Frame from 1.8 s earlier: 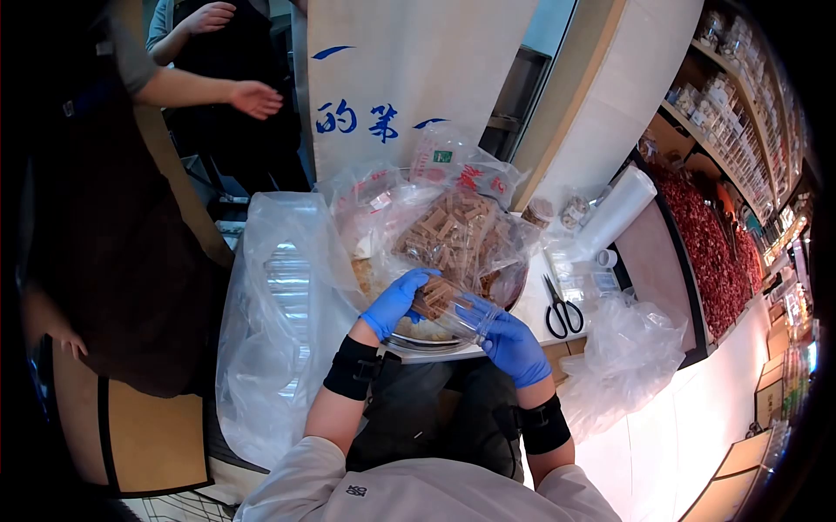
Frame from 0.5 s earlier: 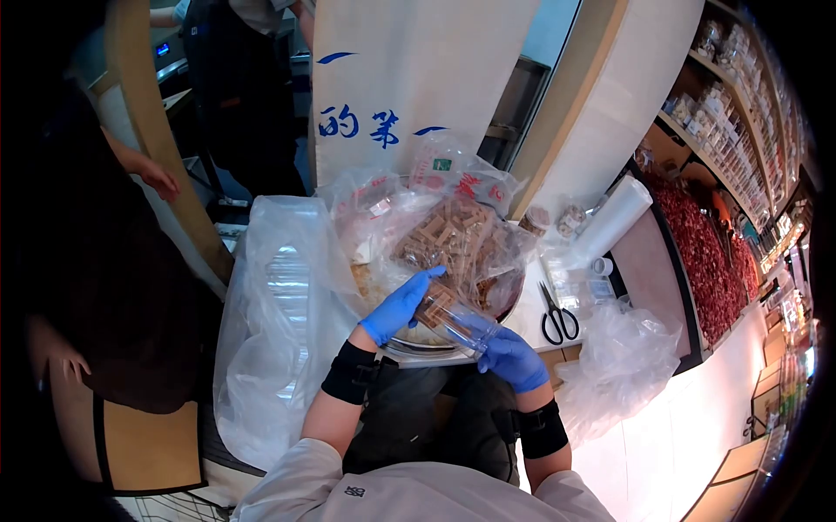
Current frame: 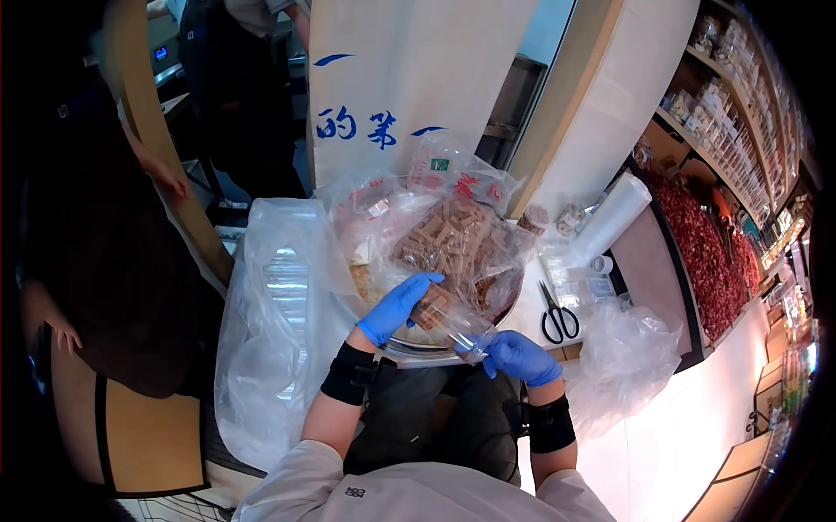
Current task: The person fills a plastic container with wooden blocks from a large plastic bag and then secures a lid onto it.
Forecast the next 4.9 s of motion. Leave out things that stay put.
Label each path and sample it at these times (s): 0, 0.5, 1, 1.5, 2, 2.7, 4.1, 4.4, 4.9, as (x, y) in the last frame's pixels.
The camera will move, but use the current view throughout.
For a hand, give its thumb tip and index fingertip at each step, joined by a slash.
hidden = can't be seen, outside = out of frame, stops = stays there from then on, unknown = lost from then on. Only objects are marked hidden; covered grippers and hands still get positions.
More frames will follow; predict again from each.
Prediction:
right hand: (499, 347)/(466, 341) (479, 348)/(453, 331) (501, 352)/(463, 341) (492, 319)/(450, 315) (485, 309)/(450, 313) (491, 308)/(455, 301) (479, 311)/(442, 322) (486, 311)/(443, 321) (482, 318)/(440, 316)

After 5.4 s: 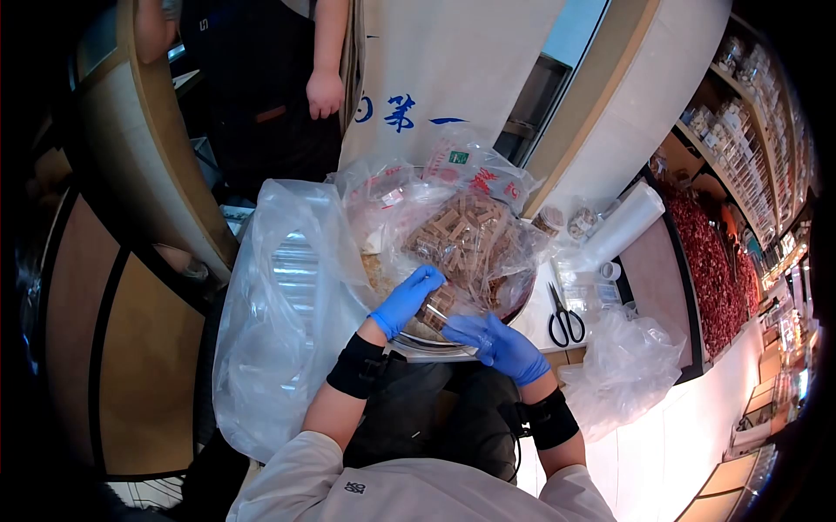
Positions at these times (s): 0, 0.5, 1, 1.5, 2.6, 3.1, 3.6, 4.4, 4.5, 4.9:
clear plastic jar: (456, 317) (457, 317) (456, 316) (457, 316) (453, 315) (432, 261) (422, 300) (427, 295) (430, 296) (434, 287)
left hand: (439, 276)/(445, 281) (439, 275)/(446, 279) (439, 275)/(445, 280) (438, 275)/(445, 279) (439, 273)/(443, 277) (391, 249)/(411, 253) (403, 258)/(426, 264) (404, 258)/(428, 262) (404, 257)/(427, 261) (401, 254)/(421, 256)
right hand: (491, 310)/(454, 317) (508, 308)/(458, 311) (501, 309)/(455, 310) (494, 303)/(453, 308) (489, 314)/(448, 311) (538, 264)/(518, 273) (472, 281)/(486, 265) (480, 285)/(490, 278) (480, 287)/(487, 278) (488, 288)/(492, 279)

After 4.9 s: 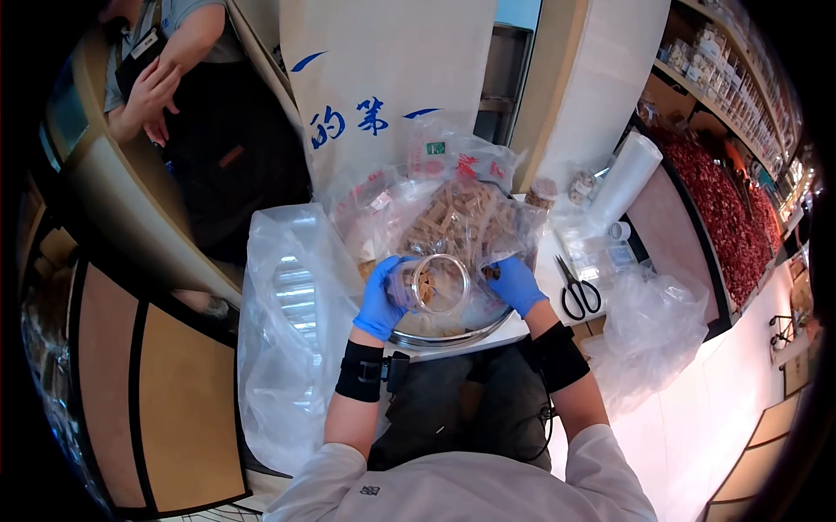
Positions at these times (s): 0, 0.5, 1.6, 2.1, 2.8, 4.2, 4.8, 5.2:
clear plastic jar: (428, 283) (430, 281) (429, 282) (432, 284) (431, 282) (450, 298) (449, 307) (450, 309)
small bunch of wooden blocks: (491, 273) (491, 279) (489, 268) (489, 269) (517, 266) (469, 300) (443, 304) hidden
left hand: (389, 258)/(410, 255) (391, 255)/(408, 253) (394, 257)/(413, 256) (395, 257)/(413, 257) (396, 257)/(414, 256) (412, 264)/(423, 265) (415, 265)/(429, 267) (418, 269)/(430, 272)
right hand: (489, 274)/(491, 264) (494, 252)/(495, 244) (489, 264)/(494, 254) (490, 266)/(494, 255) (514, 266)/(514, 254) (482, 309)/(481, 297) (490, 354)/(460, 317) (483, 355)/(463, 327)

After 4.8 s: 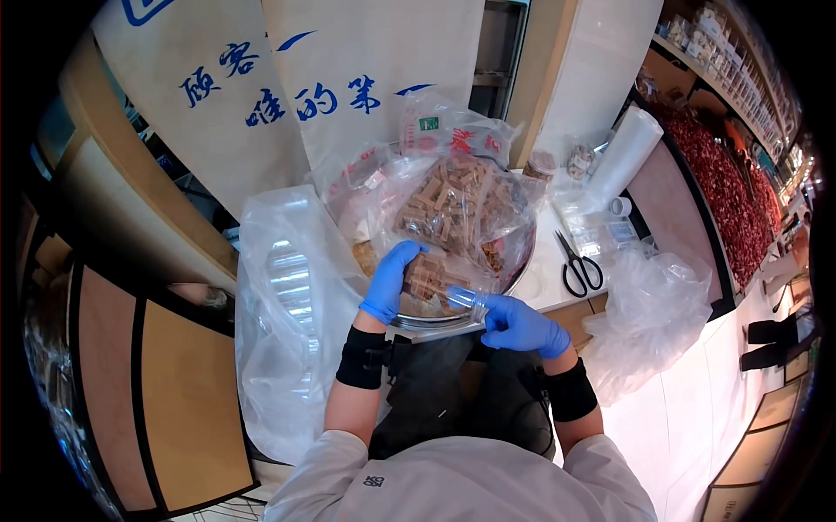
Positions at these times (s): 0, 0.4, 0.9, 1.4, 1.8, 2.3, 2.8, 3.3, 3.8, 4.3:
clear plastic jar: (447, 286) (448, 287) (447, 280) (447, 281) (447, 279) (445, 275) (438, 259) stops
left hand: (411, 244)/(425, 245) (414, 247)/(427, 250) (407, 245)/(422, 245) (408, 244)/(421, 244) (407, 243)/(421, 243) (401, 241)/(415, 241) (386, 237)/(396, 233) stops
right hand: (491, 334)/(458, 296) (483, 335)/(462, 307) (479, 327)/(478, 288) (468, 340)/(466, 295) (471, 330)/(467, 289) (507, 275)/(496, 271) (481, 242)/(483, 237) (483, 244)/(486, 231) (485, 244)/(486, 239) (491, 241)/(496, 229)

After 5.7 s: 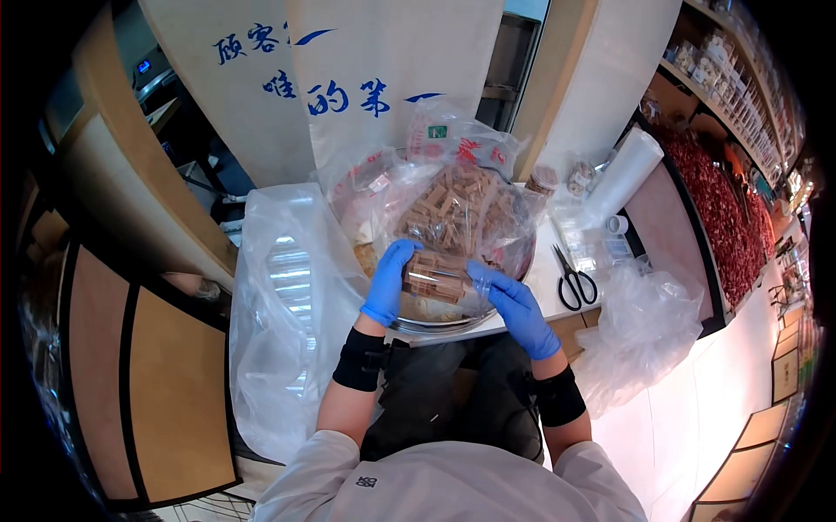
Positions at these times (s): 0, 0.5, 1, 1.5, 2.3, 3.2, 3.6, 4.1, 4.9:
right hand: (488, 287)/(475, 266) (490, 302)/(470, 277) (499, 301)/(484, 280) (507, 286)/(489, 265) (475, 344)/(459, 299) (472, 248)/(484, 231) (478, 252)/(481, 245) (481, 265)/(484, 262) (482, 284)/(488, 275)

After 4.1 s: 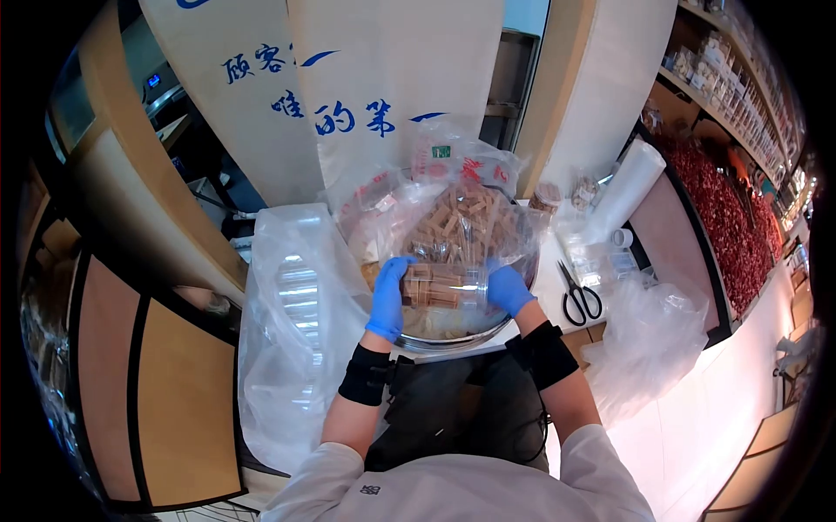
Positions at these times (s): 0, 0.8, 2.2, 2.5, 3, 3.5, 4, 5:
small bunch of wooden blocks: hidden hidden (499, 274) (494, 299) (494, 319) (499, 325) (509, 314) (511, 308)
right hand: (485, 283)/(489, 279) (486, 301)/(492, 292) (485, 278)/(499, 272) (476, 286)/(487, 288) (472, 291)/(471, 305) (473, 297)/(462, 300) (491, 320)/(469, 292) (507, 287)/(495, 289)

